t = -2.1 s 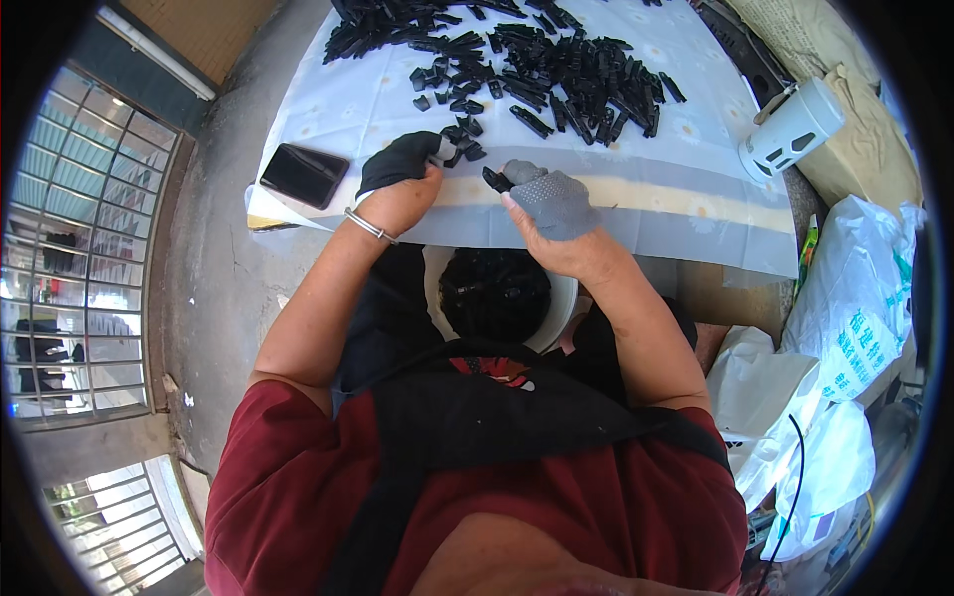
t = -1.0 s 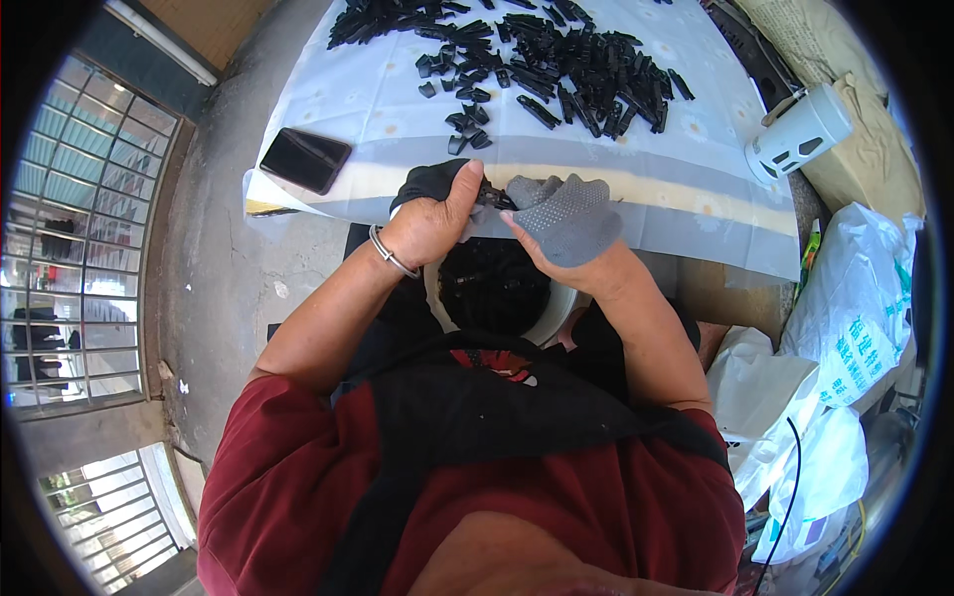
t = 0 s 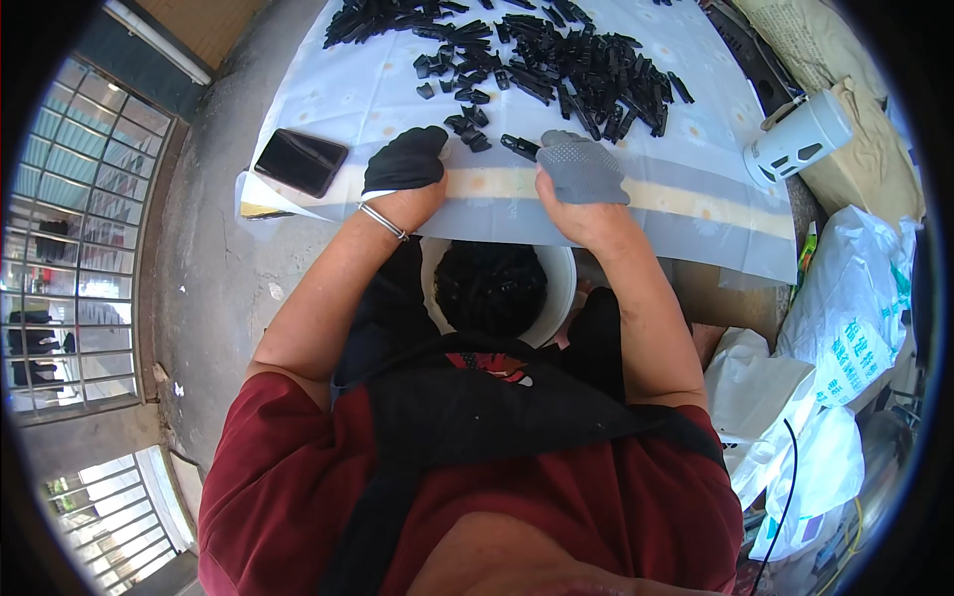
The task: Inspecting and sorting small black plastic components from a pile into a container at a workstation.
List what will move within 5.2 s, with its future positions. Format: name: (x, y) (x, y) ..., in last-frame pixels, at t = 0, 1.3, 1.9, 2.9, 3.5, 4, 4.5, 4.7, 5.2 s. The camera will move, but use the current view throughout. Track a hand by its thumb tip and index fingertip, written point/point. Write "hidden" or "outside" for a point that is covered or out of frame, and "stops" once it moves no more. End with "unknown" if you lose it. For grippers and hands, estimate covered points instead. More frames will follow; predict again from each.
long black plastic piece: (520, 148) (510, 200) hidden hidden hidden hidden hidden hidden hidden
long black plastic piece: hidden hidden hidden (588, 162) (525, 183) (515, 199) (510, 206) (504, 209) (498, 207)
small black plastic cap: (479, 143) (479, 143) (479, 143) (493, 162) (493, 178) (492, 194) hidden hidden hidden
left hand: (438, 161)/(439, 140) (469, 170)/(477, 196) (495, 207)/(482, 217) (479, 174)/(477, 157) (489, 175)/(494, 200) (484, 167)/(490, 198) (495, 182)/(492, 201) (493, 177)/(488, 218) (489, 182)/(492, 198)
right hand: (544, 168)/(542, 147) (517, 217)/(528, 195) (488, 239)/(495, 220) (594, 176)/(596, 151) (518, 197)/(524, 173) (522, 221)/(533, 206) (513, 225)/(520, 209) (514, 229)/(519, 210) (507, 226)/(512, 205)

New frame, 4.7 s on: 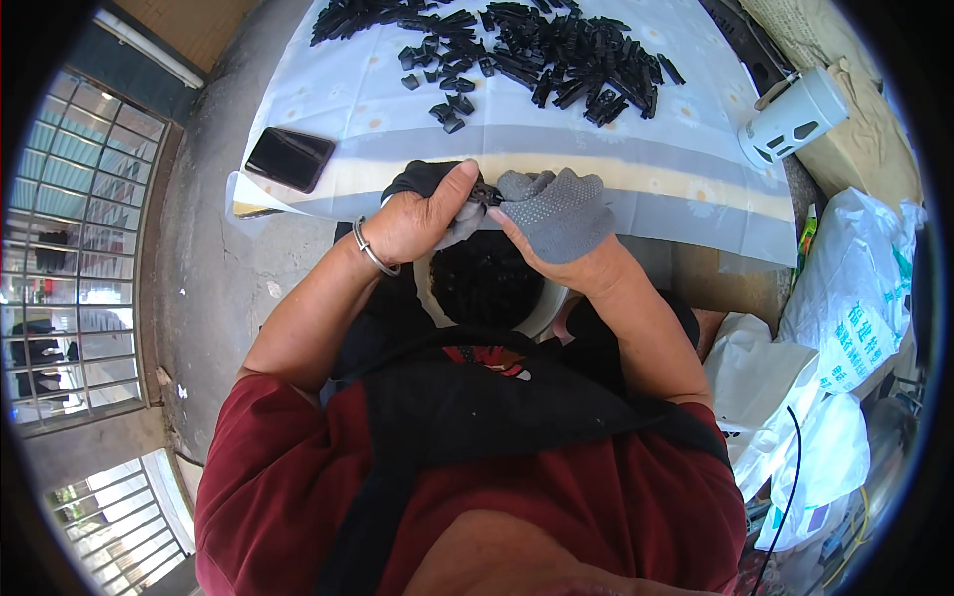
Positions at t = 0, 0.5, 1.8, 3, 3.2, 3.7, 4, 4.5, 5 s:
long black plastic piece: hidden hidden (494, 209) (499, 189) (508, 179) (495, 191) hidden hidden hidden
long black plastic piece: hidden hidden (567, 124) (567, 124) (567, 124) (567, 124) (567, 124) (550, 134) (500, 157)
left hand: (477, 164)/(475, 206) (474, 169)/(479, 185) (481, 210)/(502, 155) (479, 181)/(493, 192) (463, 157)/(478, 179) (488, 173)/(491, 184) (457, 145)/(437, 134) (447, 126)/(453, 103) (467, 137)/(455, 121)
right hand: (501, 215)/(507, 196) (495, 213)/(500, 192) (510, 220)/(499, 187) (481, 211)/(504, 186) (511, 204)/(526, 190) (496, 217)/(503, 195) (524, 169)/(537, 163) (561, 146)/(571, 136) (506, 182)/(516, 159)

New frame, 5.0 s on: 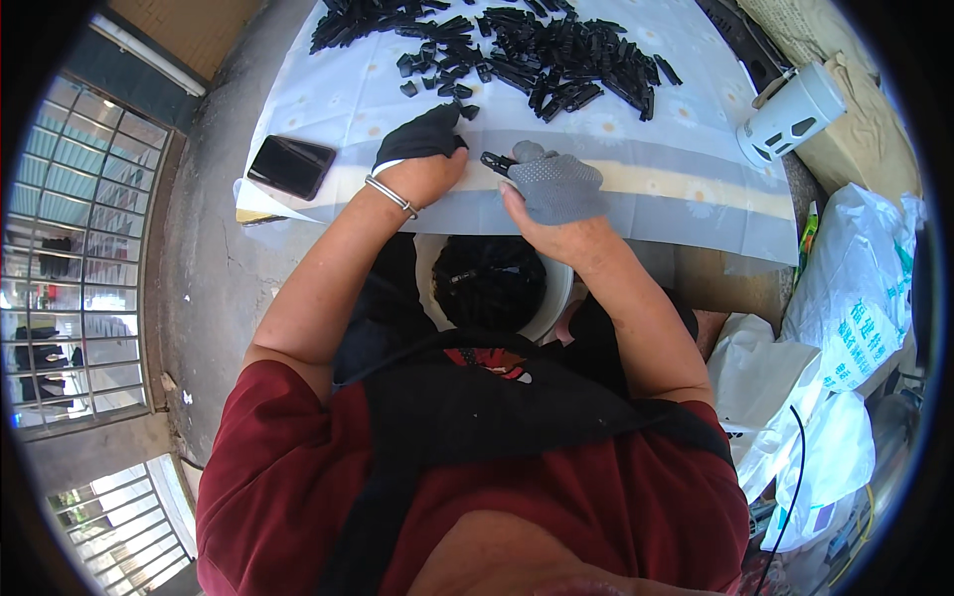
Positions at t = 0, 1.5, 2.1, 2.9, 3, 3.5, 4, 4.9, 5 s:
long black plastic piece: (553, 109) (553, 109) (549, 120) (491, 187) (486, 184) (499, 193) hidden hidden hidden
long black plastic piece: hidden hidden hidden (582, 98) (582, 98) (582, 98) (558, 123) (505, 182) (504, 187)
small black plastic cap: hidden hidden hidden (455, 127) (455, 127) (455, 127) (455, 127) (472, 149) (474, 151)
left hand: (466, 143)/(454, 127) (479, 179)/(472, 194) (483, 134)/(476, 121) (477, 191)/(492, 184) (472, 175)/(489, 186) (480, 165)/(482, 191) (468, 173)/(448, 169) (483, 193)/(485, 183) (483, 194)/(486, 185)
right hand: (505, 187)/(515, 164) (491, 216)/(502, 198) (560, 143)/(557, 122) (484, 208)/(497, 183) (486, 204)/(499, 178) (509, 213)/(519, 192) (583, 121)/(584, 110) (511, 195)/(505, 167) (510, 201)/(504, 172)

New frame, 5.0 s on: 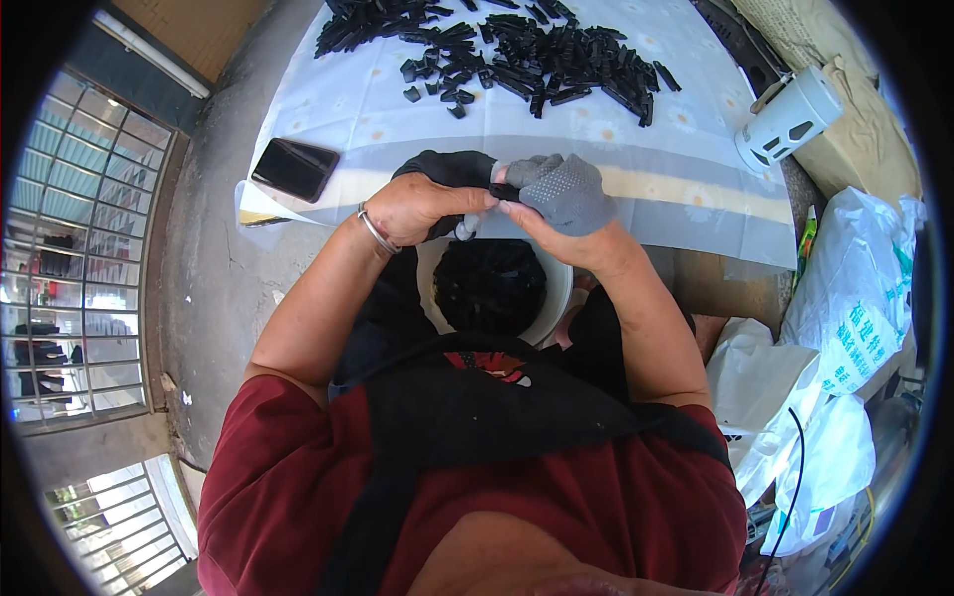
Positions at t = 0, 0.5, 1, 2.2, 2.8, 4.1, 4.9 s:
long black plastic piece: (504, 191) (511, 167) (503, 183) hidden hidden hidden hidden
small black plastic cap: (475, 157) (484, 169) (486, 176) hidden hidden hidden hidden
long black plastic piece: hidden hidden hidden hidden hidden (529, 152) (495, 170)
left hand: (483, 199)/(487, 190) (468, 152)/(487, 180) (477, 156)/(477, 184) (504, 76)/(514, 57) (442, 103)/(439, 98) (448, 153)/(441, 139) (502, 188)/(508, 187)
right hand: (510, 205)/(504, 177) (510, 191)/(521, 163) (515, 203)/(523, 184) (597, 110)/(604, 86) (574, 141)/(555, 123) (542, 169)/(545, 146) (513, 187)/(508, 159)

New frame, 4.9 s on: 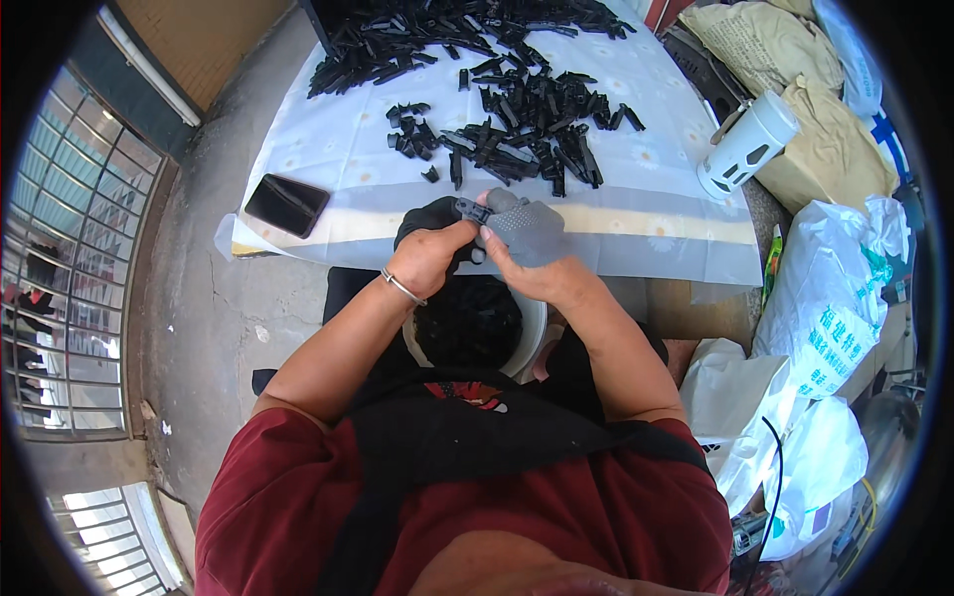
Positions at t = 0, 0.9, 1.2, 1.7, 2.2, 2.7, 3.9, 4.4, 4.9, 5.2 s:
long black plastic piece: (473, 210) (475, 229) (477, 232) (489, 222) (480, 263) (493, 219) hidden hidden hidden hidden
long black plastic piece: (456, 170) (456, 170) (456, 170) (456, 170) (456, 170) (456, 170) hidden (453, 171) (457, 233) (469, 217)
small black plastic cap: (431, 174) (431, 174) (431, 174) (431, 174) (431, 174) (431, 174) hidden (422, 197) (434, 208) (442, 216)
left hand: (479, 227)/(485, 226) (469, 230)/(479, 218) (476, 223)/(483, 224) (474, 226)/(483, 218) (465, 275)/(473, 250) (450, 205)/(468, 235) (434, 173)/(427, 163) (421, 197)/(416, 180) (447, 249)/(449, 233) (423, 200)/(447, 230)
right hand: (489, 226)/(485, 200) (486, 247)/(490, 227) (490, 247)/(497, 227) (493, 240)/(495, 227) (481, 287)/(472, 259) (498, 240)/(503, 222) (470, 171)/(469, 162) (478, 186)/(471, 170) (456, 253)/(464, 234) (469, 241)/(479, 216)

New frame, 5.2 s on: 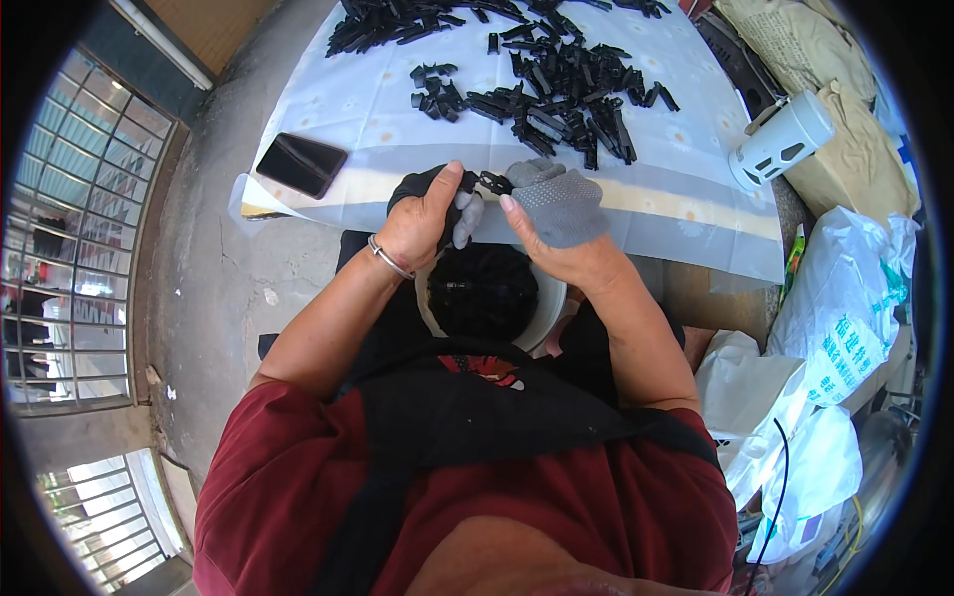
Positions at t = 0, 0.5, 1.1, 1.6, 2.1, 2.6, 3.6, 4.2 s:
long black plastic piece: hidden hidden hidden (536, 159) (529, 165) (492, 201) (502, 202) (488, 216)
small black plastic cap: hidden hidden hidden (457, 143) (476, 171) (479, 178) (485, 194) hidden
left hand: (448, 163)/(471, 195) (477, 187)/(478, 186) (447, 108)/(450, 101) (452, 138)/(453, 125) (465, 170)/(467, 140) (464, 171)/(494, 185) (477, 168)/(478, 203) (484, 194)/(479, 208)
right hand: (495, 208)/(506, 183) (491, 220)/(505, 205) (536, 154)/(546, 147) (560, 171)/(563, 169) (536, 175)/(543, 160) (489, 209)/(497, 182) (511, 223)/(524, 205) (485, 232)/(496, 216)

